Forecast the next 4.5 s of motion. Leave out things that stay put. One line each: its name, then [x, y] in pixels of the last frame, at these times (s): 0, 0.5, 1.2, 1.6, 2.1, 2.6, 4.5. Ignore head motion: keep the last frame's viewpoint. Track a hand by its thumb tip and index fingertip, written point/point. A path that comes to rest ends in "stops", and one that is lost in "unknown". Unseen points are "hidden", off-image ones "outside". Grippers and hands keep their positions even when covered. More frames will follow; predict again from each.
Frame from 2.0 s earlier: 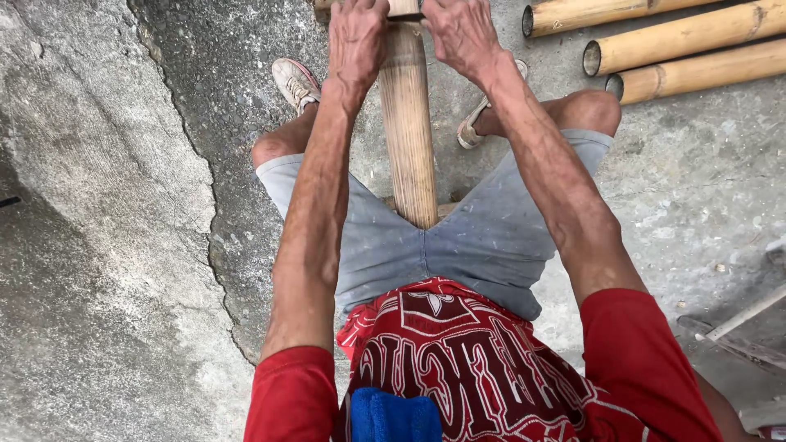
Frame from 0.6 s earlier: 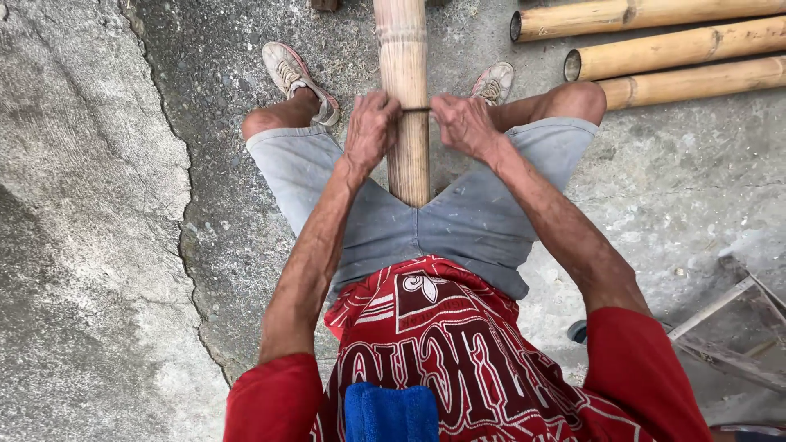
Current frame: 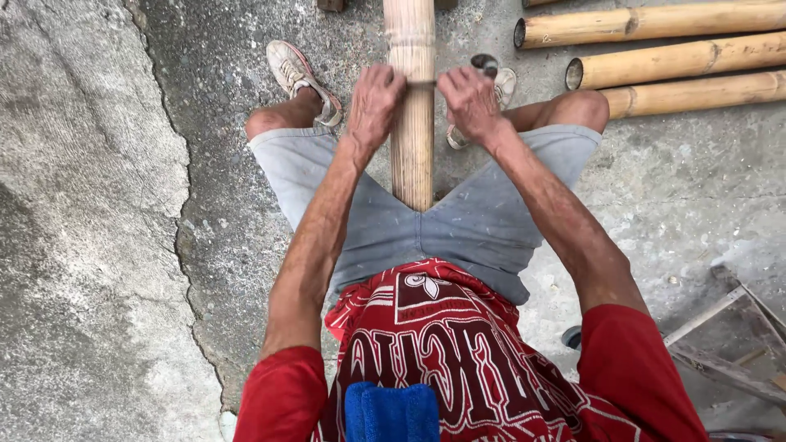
dark-handled metal knife: [427, 83] [425, 166] [433, 21] [425, 149] [433, 113] [437, 9] [506, 37]
left hand: [394, 91]/[397, 83] [400, 175]/[402, 169] [405, 21]/[399, 17] [399, 159]/[397, 151] [408, 119]/[405, 117] [408, 6]/[405, 4] unknown
right hand: [456, 90]/[447, 83] [435, 169]/[444, 164] [451, 22]/[450, 20] [439, 148]/[440, 144] [442, 114]/[454, 115] [446, 14]/[455, 13] [501, 41]/[503, 54]

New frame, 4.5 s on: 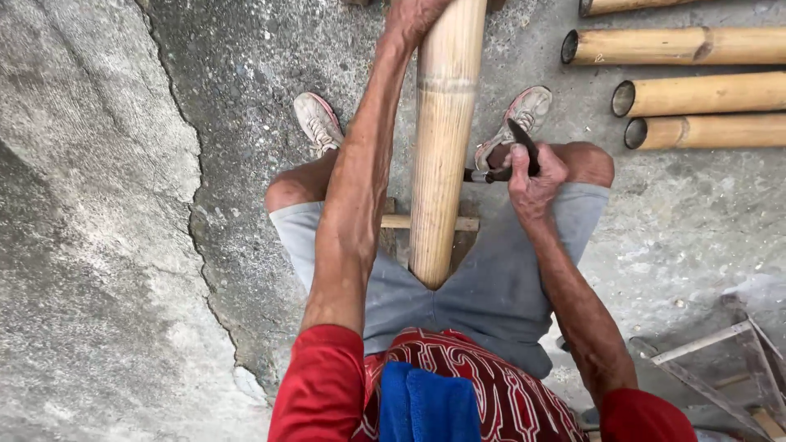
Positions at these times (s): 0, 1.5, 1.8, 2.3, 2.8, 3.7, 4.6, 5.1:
dark-handled metal knife: [521, 142] [440, 274] [449, 251] [473, 88] [455, 121] [452, 232] [455, 175] [457, 141]
right hand: [515, 147]/[516, 158] [453, 274]/[459, 271] [457, 249]/[467, 250] [480, 95]/[492, 102] [480, 120]/[480, 128] [461, 233]/[468, 234] unknown

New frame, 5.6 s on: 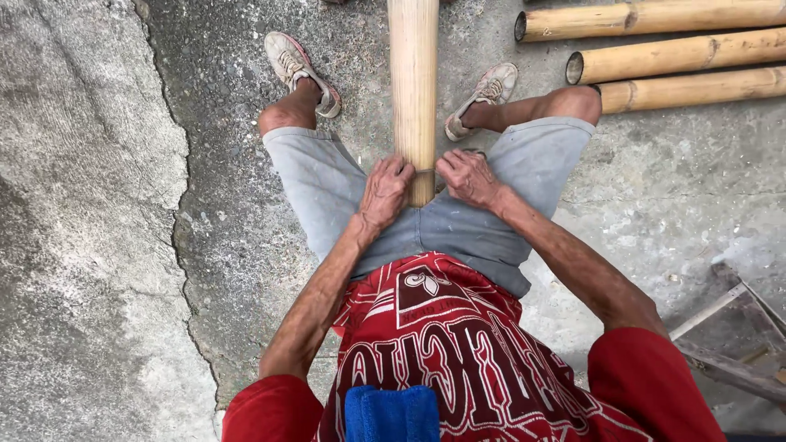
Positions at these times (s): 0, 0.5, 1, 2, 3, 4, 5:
dark-handled metal knife: [430, 171] [430, 129] [429, 45] [434, 113] outside [432, 158] [431, 137]
left hand: [405, 184]/[410, 173] [405, 138]/[409, 131] [395, 52]/[398, 47] [402, 120]/[408, 114] unknown
right hand: [447, 171]/[445, 168] [440, 132]/[445, 130] [438, 50]/[447, 55] [447, 114]/[457, 112] outside [441, 160]/[452, 157] [439, 140]/[453, 139]

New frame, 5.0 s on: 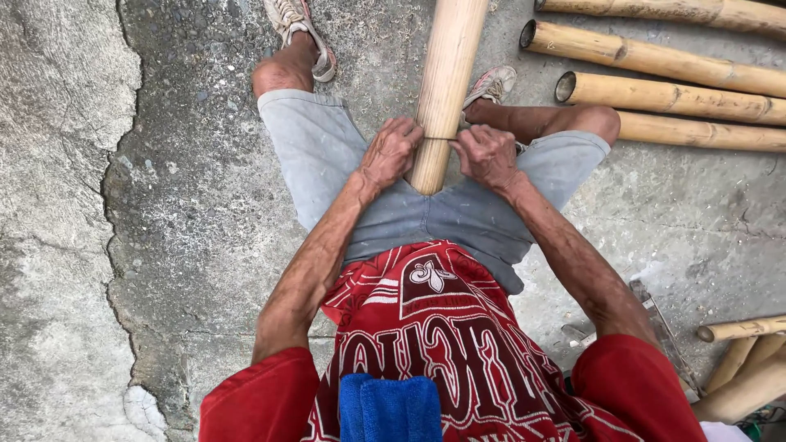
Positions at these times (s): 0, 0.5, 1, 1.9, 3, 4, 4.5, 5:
dark-handled metal knife: [445, 139] [477, 40] outside [435, 172] hidden [426, 165] [458, 52] hidden
left hand: [412, 145]/[417, 139] [443, 39]/[445, 31] unknown
right hand: [452, 143]/[467, 146] [486, 41]/[497, 52] outside [447, 175]/[456, 171] outside [445, 171]/[443, 163] [465, 60]/[482, 63] outside

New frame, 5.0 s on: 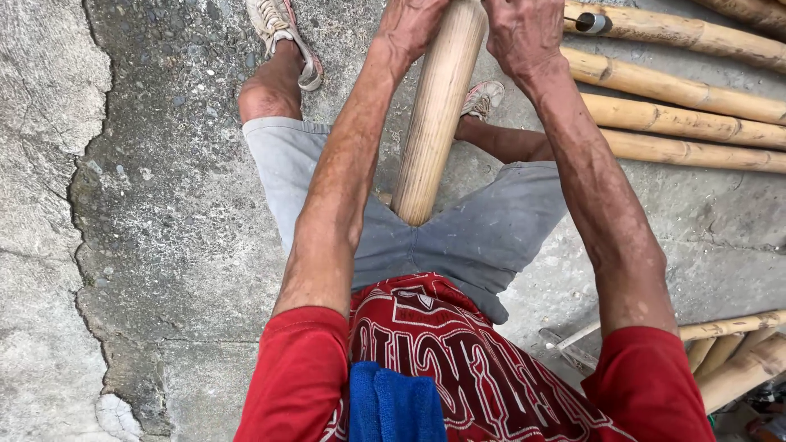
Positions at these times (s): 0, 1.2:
thick pale bamboo pole: [438, 108] [410, 101]
right hand: [495, 9]/outside [465, 63]/[475, 68]

